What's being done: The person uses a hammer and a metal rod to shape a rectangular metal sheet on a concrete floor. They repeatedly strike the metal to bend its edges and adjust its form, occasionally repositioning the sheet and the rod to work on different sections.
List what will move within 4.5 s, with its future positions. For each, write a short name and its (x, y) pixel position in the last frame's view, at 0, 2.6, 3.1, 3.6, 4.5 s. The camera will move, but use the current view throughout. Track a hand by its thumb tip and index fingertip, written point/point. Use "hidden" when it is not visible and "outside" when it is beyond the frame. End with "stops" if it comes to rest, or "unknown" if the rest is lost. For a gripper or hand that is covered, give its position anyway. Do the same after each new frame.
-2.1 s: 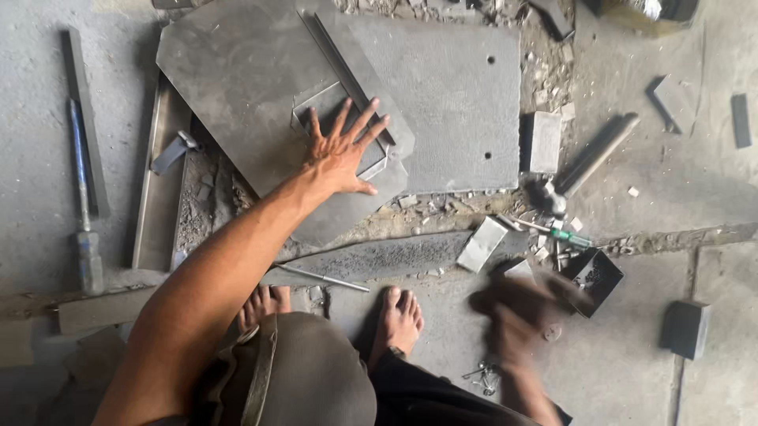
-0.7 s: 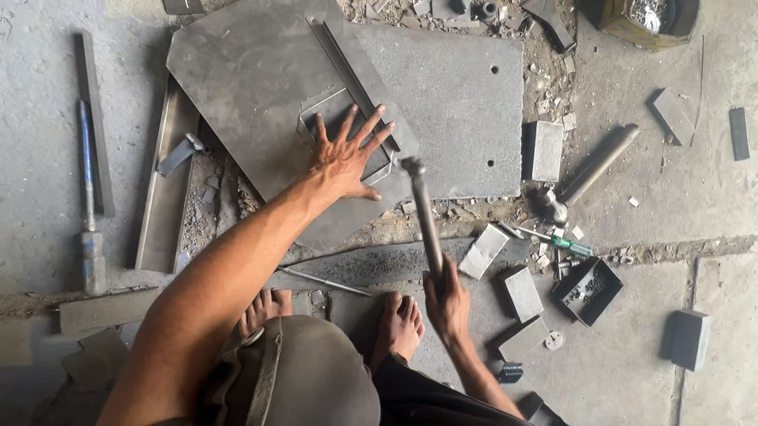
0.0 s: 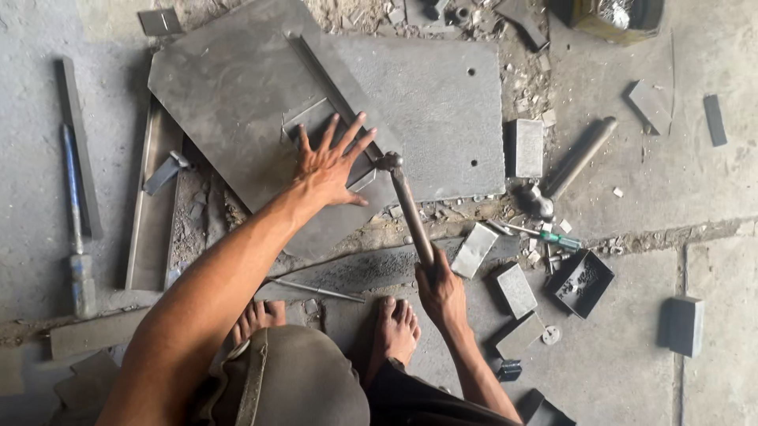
ball-peen hammer with dark handle: (410, 213) hidden (434, 248) (367, 177) (273, 93)
metal sheet with rectangular cutout: (272, 121) hidden (308, 151) (301, 147) (303, 136)

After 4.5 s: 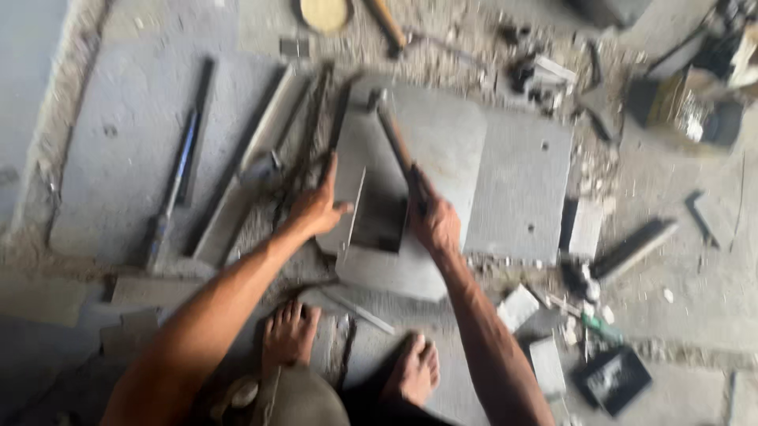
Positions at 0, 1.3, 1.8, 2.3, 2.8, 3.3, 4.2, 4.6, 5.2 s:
ball-peen hammer with dark handle: (400, 151) (406, 178) (402, 174) (397, 181) (396, 187) (396, 208) (391, 228) (390, 248) (513, 336)
metal sheet with rectangular cutout: (405, 189) (408, 162) (408, 157) (405, 154) (409, 150) (407, 156) (408, 151) (408, 156) (563, 97)
left hand: (348, 214)/(324, 158) (347, 191)/(331, 138) (351, 189)/(334, 134) (349, 183)/(332, 129) (352, 181)/(335, 125) (352, 182)/(335, 125) (354, 180)/(339, 125) (352, 181)/(337, 125) (376, 133)/(372, 124)
right hand: (411, 204)/(418, 171) (420, 213)/(427, 185) (419, 214)/(424, 189) (415, 219)/(419, 191) (414, 228)/(418, 200) (412, 245)/(418, 217) (410, 268)/(413, 240) (407, 282)/(408, 254) (487, 366)/(513, 354)

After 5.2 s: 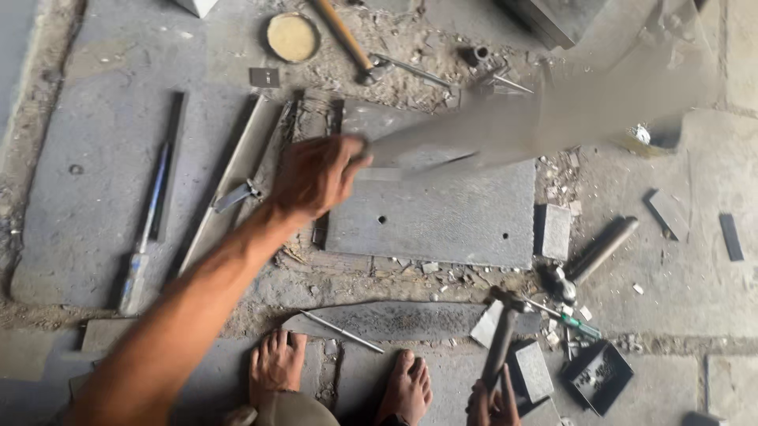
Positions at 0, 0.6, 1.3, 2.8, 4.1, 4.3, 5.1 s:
ball-peen hammer with dark handle: (502, 343) (474, 348) (458, 360) (464, 339) stops
metal sheet with rectangular cutout: (527, 118) (403, 205) (384, 160) (408, 173) (411, 176) (412, 176) (403, 171)
long dark square metal bar: (171, 166) (171, 166) (171, 166) (390, 187) (409, 168) (408, 170) (401, 174)
left hand: (361, 156)/(357, 148) (378, 169)/(389, 133) (403, 249)/(394, 180) (380, 222)/(381, 210) (359, 244)/(381, 182) (357, 242)/(380, 182) (378, 235)/(381, 178)
right hand: (479, 375)/(504, 361) (458, 387)/(482, 371) (444, 398)/(465, 381) (433, 322)/(434, 312) (389, 226)/(395, 228) (390, 226)/(396, 226) (387, 247)/(404, 234)

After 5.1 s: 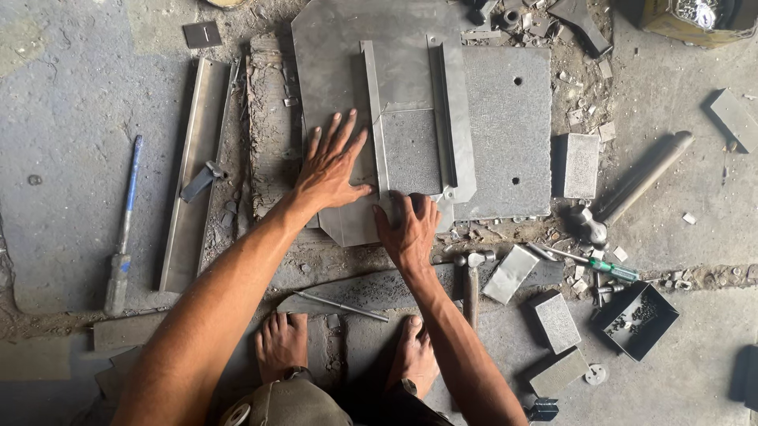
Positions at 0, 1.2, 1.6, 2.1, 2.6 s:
ball-peen hammer with dark handle: (471, 293) (423, 161) (409, 165) (407, 171) (412, 181)
right hand: (377, 210)/(394, 193) (428, 216)/(445, 182) (426, 213)/(440, 179) (422, 223)/(437, 191) (427, 236)/(439, 204)

